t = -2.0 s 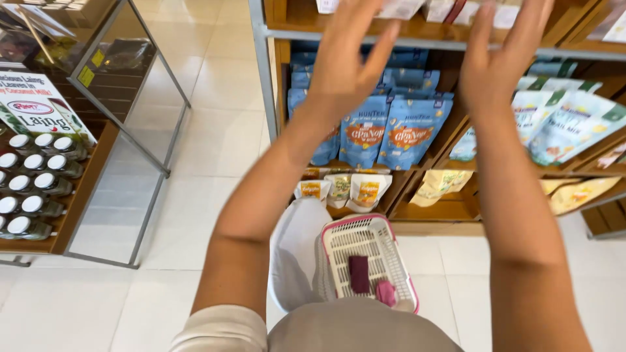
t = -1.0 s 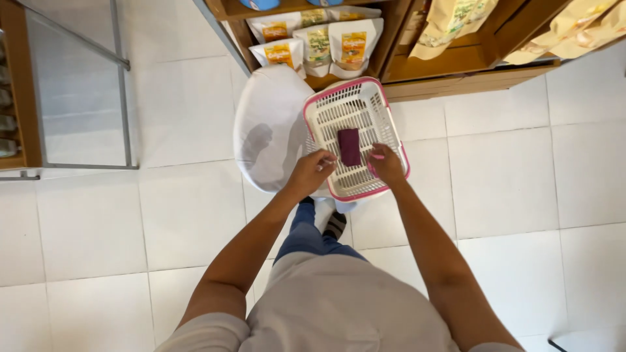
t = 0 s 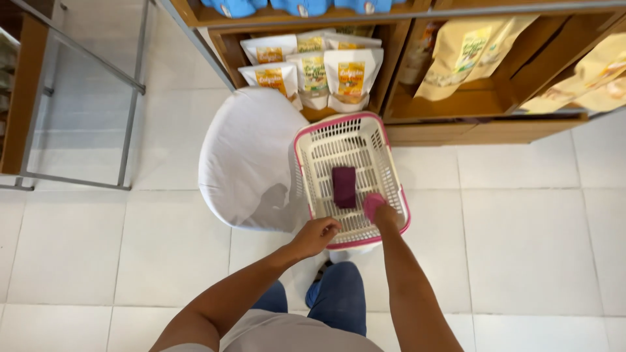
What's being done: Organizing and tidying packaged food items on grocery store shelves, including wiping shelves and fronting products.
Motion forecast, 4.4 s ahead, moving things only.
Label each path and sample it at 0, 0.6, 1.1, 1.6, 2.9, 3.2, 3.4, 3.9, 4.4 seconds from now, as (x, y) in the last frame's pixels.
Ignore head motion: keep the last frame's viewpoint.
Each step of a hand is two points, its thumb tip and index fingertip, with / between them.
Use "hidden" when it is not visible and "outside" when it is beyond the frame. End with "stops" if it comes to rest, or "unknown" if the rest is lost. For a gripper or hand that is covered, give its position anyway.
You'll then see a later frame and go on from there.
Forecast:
pink cloth: (374, 204) (345, 212) (259, 164) (167, 68) (315, 26) (321, 27) (344, 74) (357, 66) (286, 56)
left hand: (337, 231)/(340, 229) (338, 195)/(347, 196) (239, 158)/(232, 131) (119, 34)/(152, 24) (280, 54)/(271, 47) (301, 18)/outside (337, 58)/(340, 60) (362, 80)/(346, 62) (272, 44)/(292, 39)
right hand: (370, 206)/(372, 206) (353, 215)/(359, 208) (276, 173)/(279, 145) (168, 61)/(167, 42) (342, 26)/(335, 12) (356, 32)/(346, 7) (373, 58)/(359, 27) (377, 56)/(362, 54) outside

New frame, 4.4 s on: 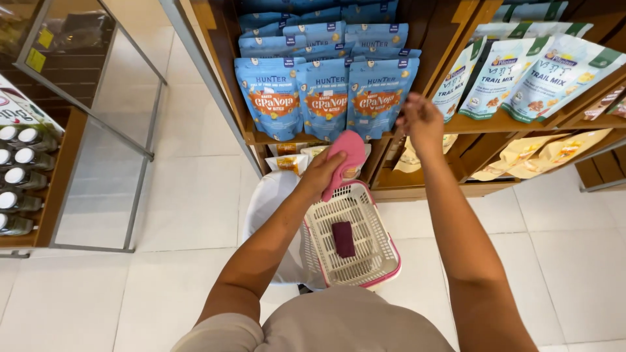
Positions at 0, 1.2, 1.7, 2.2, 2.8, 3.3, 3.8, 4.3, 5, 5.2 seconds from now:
pink cloth: (345, 156) (363, 99) (397, 110) (410, 167) (367, 156) (364, 154) (368, 135) (367, 129) stops
blue granola pouch: (378, 98) (395, 119) (404, 148) (419, 126) (427, 126) (397, 108) (385, 93) (382, 90) (381, 84) (381, 84)
left hand: (343, 154)/(350, 148) (369, 124)/(359, 97) (392, 133)/(400, 107) (393, 186)/(413, 172) (362, 168)/(366, 151) (365, 155)/(362, 137) (370, 142)/(365, 124) (369, 139)/(365, 122) (366, 141)/(361, 123) (366, 139)/(358, 123)
right hand: (406, 108)/(406, 101) (420, 115)/(415, 114) (427, 135)/(424, 136) (457, 132)/(451, 130) (466, 137)/(459, 134) (428, 112)/(423, 111) (415, 90)/(408, 96) (408, 82)/(401, 85) (412, 58)/(401, 42) (399, 40)/(385, 28)

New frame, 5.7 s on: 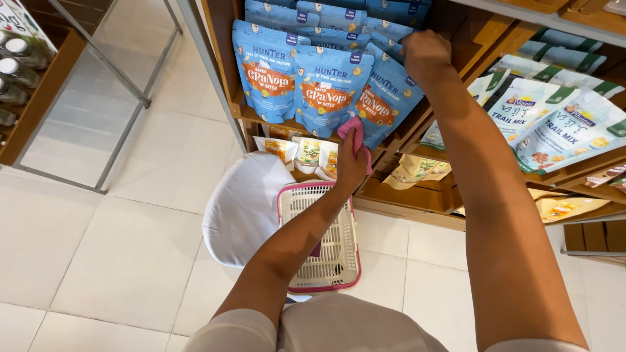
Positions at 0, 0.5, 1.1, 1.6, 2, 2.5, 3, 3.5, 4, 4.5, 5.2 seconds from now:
pink cloth: (353, 134) (357, 138) (365, 142) (267, 134) (251, 121) (242, 124) (227, 137) (238, 126) (245, 129) (251, 126) (265, 142)
blue granola pouch: (384, 98) (384, 98) (387, 102) (371, 98) stops
blue granola pouch: (268, 73) (268, 73) (268, 73) (268, 73) (266, 76) (265, 82) (256, 88) (261, 86) (258, 82) (262, 84) (261, 77)
left hand: (361, 147)/(351, 128) (363, 150)/(356, 130) (371, 156)/(366, 139) (261, 125)/(268, 128) (245, 98)/(231, 83) (236, 96)/(221, 77) (219, 108)/(214, 105) (227, 102)/(226, 100) (232, 101)/(230, 92) (232, 100)/(238, 102) (263, 117)/(255, 120)
right hand: (403, 49)/(404, 48) (406, 45)/(408, 40) (379, 139)/(384, 131) (312, 134)/(314, 130) (269, 44)/(263, 29) (264, 57)/(261, 45) (255, 55)/(249, 43) (258, 47)/(256, 39) (256, 26)/(252, 7) (255, 25)/(259, 16) (278, 46)/(278, 29)

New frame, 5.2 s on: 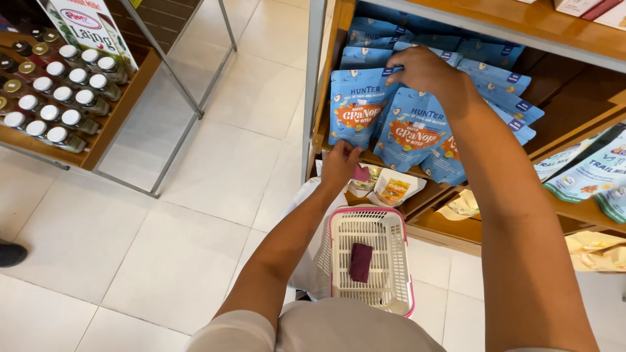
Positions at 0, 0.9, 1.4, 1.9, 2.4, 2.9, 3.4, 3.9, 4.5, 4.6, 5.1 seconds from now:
pink cloth: (360, 173) (359, 170) (357, 169) (362, 173) (421, 238) (438, 247) (458, 207) (470, 197) stops
blue granola pouch: (458, 147) (458, 147) (458, 147) (458, 147) (458, 147) (458, 147) (458, 147) (479, 145) (481, 147) (483, 143) (478, 140)
left hand: (361, 149)/(351, 151) (358, 147)/(348, 152) (357, 145)/(346, 152) (362, 152)/(352, 156) (420, 216)/(412, 210) (441, 226)/(433, 210) (454, 189)/(437, 171) (459, 181)/(441, 168) (460, 184)/(443, 172) (460, 181)/(441, 168) (462, 179)/(442, 163)
right hand: (389, 83)/(389, 65) (373, 37)/(367, 31) (372, 35)/(366, 30) (406, 36)/(404, 29) (487, 194)/(485, 184) (482, 200)/(481, 188) (495, 183)/(496, 164) (507, 186)/(504, 163) (508, 193)/(508, 165) (507, 196)/(506, 165) (487, 199)/(486, 168)

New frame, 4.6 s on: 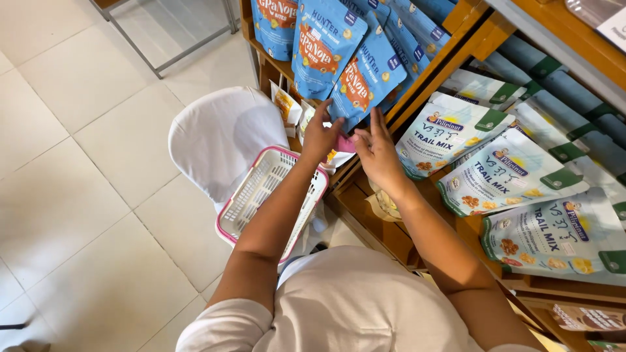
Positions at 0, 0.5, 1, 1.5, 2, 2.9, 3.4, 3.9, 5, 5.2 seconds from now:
pink cloth: (345, 144) (347, 141) (343, 141) (340, 145) (341, 144) (341, 142) (338, 142) (337, 150) (331, 158) (320, 166)
left hand: (343, 121)/(332, 101) (346, 120)/(335, 97) (342, 122)/(336, 99) (341, 126)/(336, 104) (345, 123)/(335, 91) (343, 122)/(335, 94) (346, 118)/(338, 91) (342, 129)/(330, 94) (334, 135)/(334, 110) (324, 141)/(326, 131)
right hand: (357, 136)/(374, 109) (350, 143)/(365, 112) (355, 130)/(367, 109) (352, 138)/(368, 121) (336, 137)/(352, 120) (358, 110)/(368, 104) (360, 110)/(372, 100) (357, 120)/(364, 109) (348, 122)/(351, 131) (336, 136)/(339, 143)

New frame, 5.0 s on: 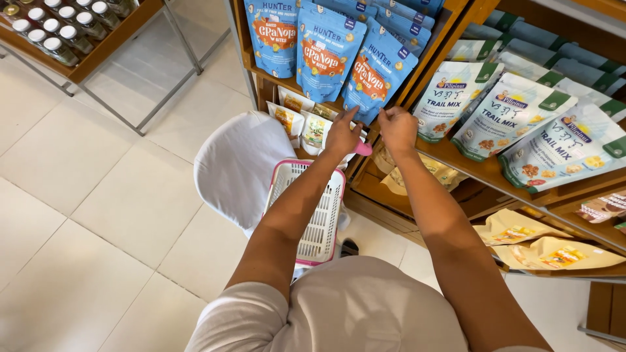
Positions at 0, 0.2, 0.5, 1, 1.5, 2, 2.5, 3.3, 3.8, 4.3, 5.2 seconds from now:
pink cloth: (363, 149) (356, 157) (333, 168) (353, 191) (349, 178) (304, 106) (309, 88) (313, 87) (313, 83) (306, 80) (307, 78)
blue granola pouch: (376, 72) (380, 77) (380, 77) (380, 77) (380, 77) (361, 62) outside stops
left hand: (361, 126)/(355, 105) (356, 134)/(353, 125) (328, 145)/(327, 146) (367, 187)/(365, 172) (352, 165)/(357, 154) (318, 108)/(307, 81) (321, 90)/(302, 51) (321, 87)/(303, 50) (322, 83)/(304, 45) stops
right hand: (379, 109)/(382, 117) (371, 124)/(374, 131) (350, 156)/(349, 158) (370, 186)/(365, 180) (371, 172)/(367, 164) (381, 39)/(396, 19) (388, 39)/(393, 32) outside outside outside outside

